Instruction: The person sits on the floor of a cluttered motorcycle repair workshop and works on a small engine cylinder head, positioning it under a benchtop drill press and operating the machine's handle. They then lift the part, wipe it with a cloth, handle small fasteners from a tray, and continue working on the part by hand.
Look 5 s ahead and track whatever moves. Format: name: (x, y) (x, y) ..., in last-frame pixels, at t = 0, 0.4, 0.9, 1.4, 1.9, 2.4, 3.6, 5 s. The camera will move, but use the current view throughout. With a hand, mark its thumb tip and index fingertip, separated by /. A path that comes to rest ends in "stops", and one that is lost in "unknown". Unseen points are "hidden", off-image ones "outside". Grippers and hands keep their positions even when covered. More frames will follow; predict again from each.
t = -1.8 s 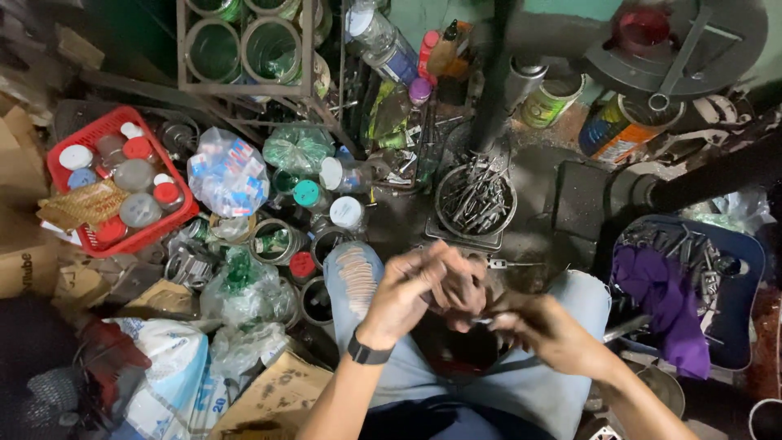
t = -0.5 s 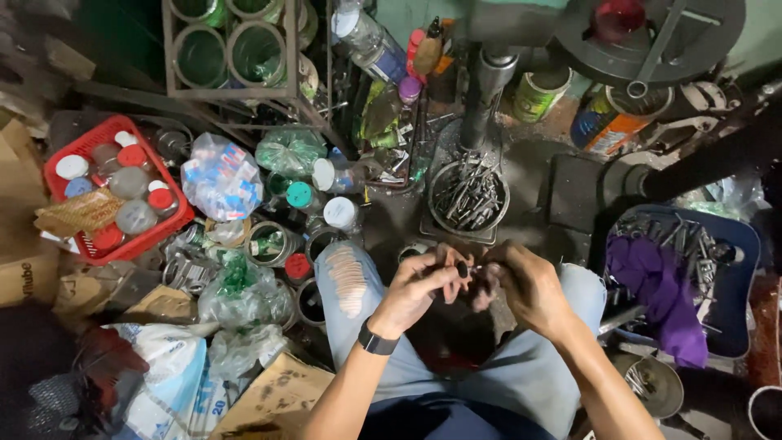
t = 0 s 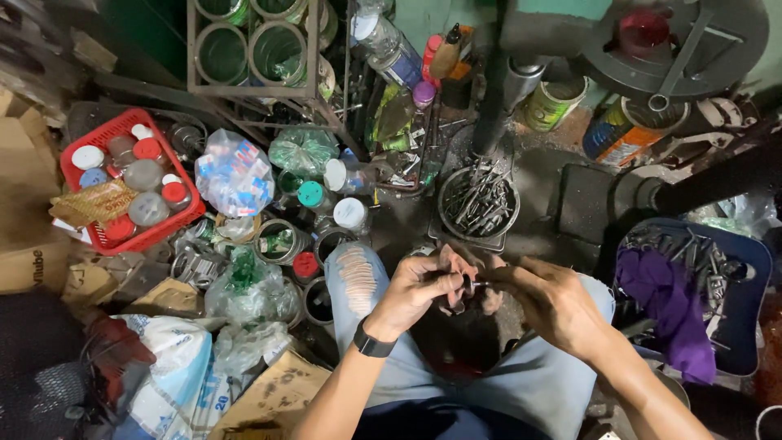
pinkish-brown rag: (467, 279) (467, 277) (465, 282) (464, 275) (469, 278) (439, 289) (439, 292) (452, 301)
steel engine valve: (481, 284) (482, 289) (482, 287) (477, 289) (471, 293) (429, 274) (436, 276) hidden
left hand: (458, 279)/(460, 285) (461, 285)/(465, 281) (459, 279)/(466, 279) (456, 285)/(467, 286) (446, 267)/(460, 264) (424, 263)/(445, 255) (420, 270)/(433, 253) (460, 289)/(467, 284)
right hand: (516, 295)/(496, 274) (523, 307)/(497, 283) (523, 309)/(499, 277) (491, 303)/(487, 297) (512, 315)/(516, 299) (463, 290)/(464, 274) (473, 296)/(481, 287) (470, 302)/(456, 270)

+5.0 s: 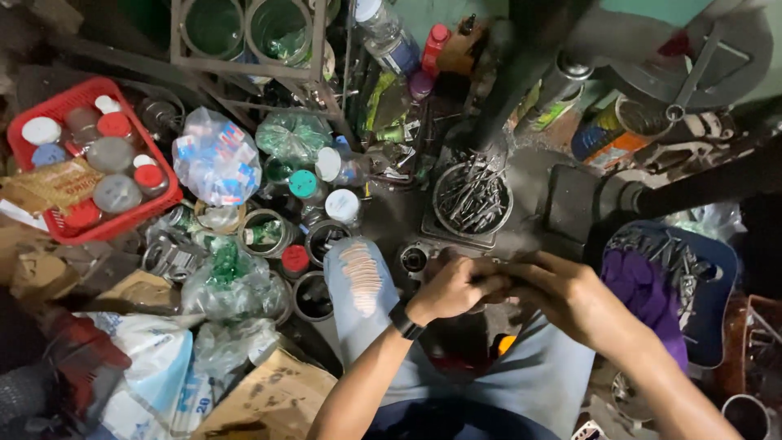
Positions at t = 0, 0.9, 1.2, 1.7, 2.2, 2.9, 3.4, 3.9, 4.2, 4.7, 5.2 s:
pinkish-brown rag: (499, 293) (482, 261) (489, 247) (670, 237) (726, 278) (563, 246) stops
steel engine valve: hidden (516, 269) hidden hidden hidden hidden hidden hidden hidden (403, 77) (397, 82)
brown oil bottle with black nozzle: (457, 51) (457, 51) (457, 51) (457, 51) (457, 51) (457, 51) (411, 81) (377, 92) (330, 55) (339, 37) (338, 42)
left hand: (502, 280)/(508, 275) (470, 234)/(477, 229) (466, 224)/(474, 224) (613, 220)/(611, 211) (541, 215)/(532, 201) (369, 182)/(367, 177) (414, 91)/(392, 59) (362, 98)/(358, 77) (293, 49)/(303, 25) (300, 28)/(307, 8) (294, 30)/(302, 13)
right hand: (525, 296)/(511, 262) (519, 284)/(523, 272) (488, 270)/(473, 261) (686, 224)/(686, 214) (706, 257)/(700, 257) (596, 135)/(587, 139) unknown

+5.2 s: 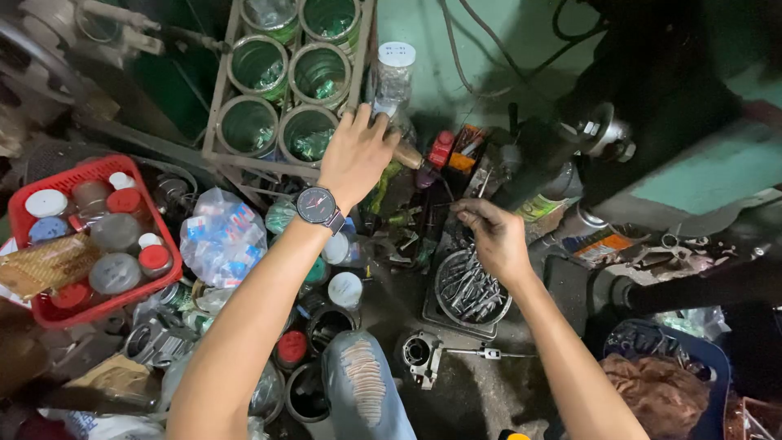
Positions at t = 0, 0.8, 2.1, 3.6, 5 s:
steel engine valve: (474, 202) (441, 216) hidden (542, 372) (606, 406)
brown oil bottle with black nozzle: (404, 154) (415, 155) (424, 200) (471, 164) (471, 164)
aluminium cylinder head: (422, 357) (422, 357) (422, 357) (415, 351) (542, 424)
left hand: (379, 149)/(388, 134) (388, 153)/(394, 137) (424, 210)/(414, 201) (447, 349)/(425, 339) (519, 439)/(470, 360)
right hand: (461, 215)/(458, 207) (442, 222)/(436, 215) (507, 313)/(498, 304) (547, 427)/(535, 417) outside/(571, 429)

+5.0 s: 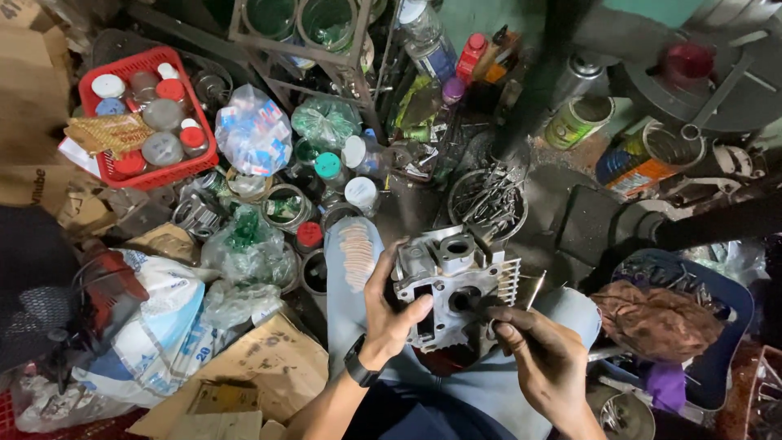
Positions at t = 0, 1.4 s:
steel engine valve: (534, 296) (448, 293)
aluminium cylinder head: (450, 288) (411, 288)
left hand: (430, 301)/(413, 243) (394, 282)/(381, 248)
right hand: (500, 325)/(495, 312) (447, 340)/(431, 303)

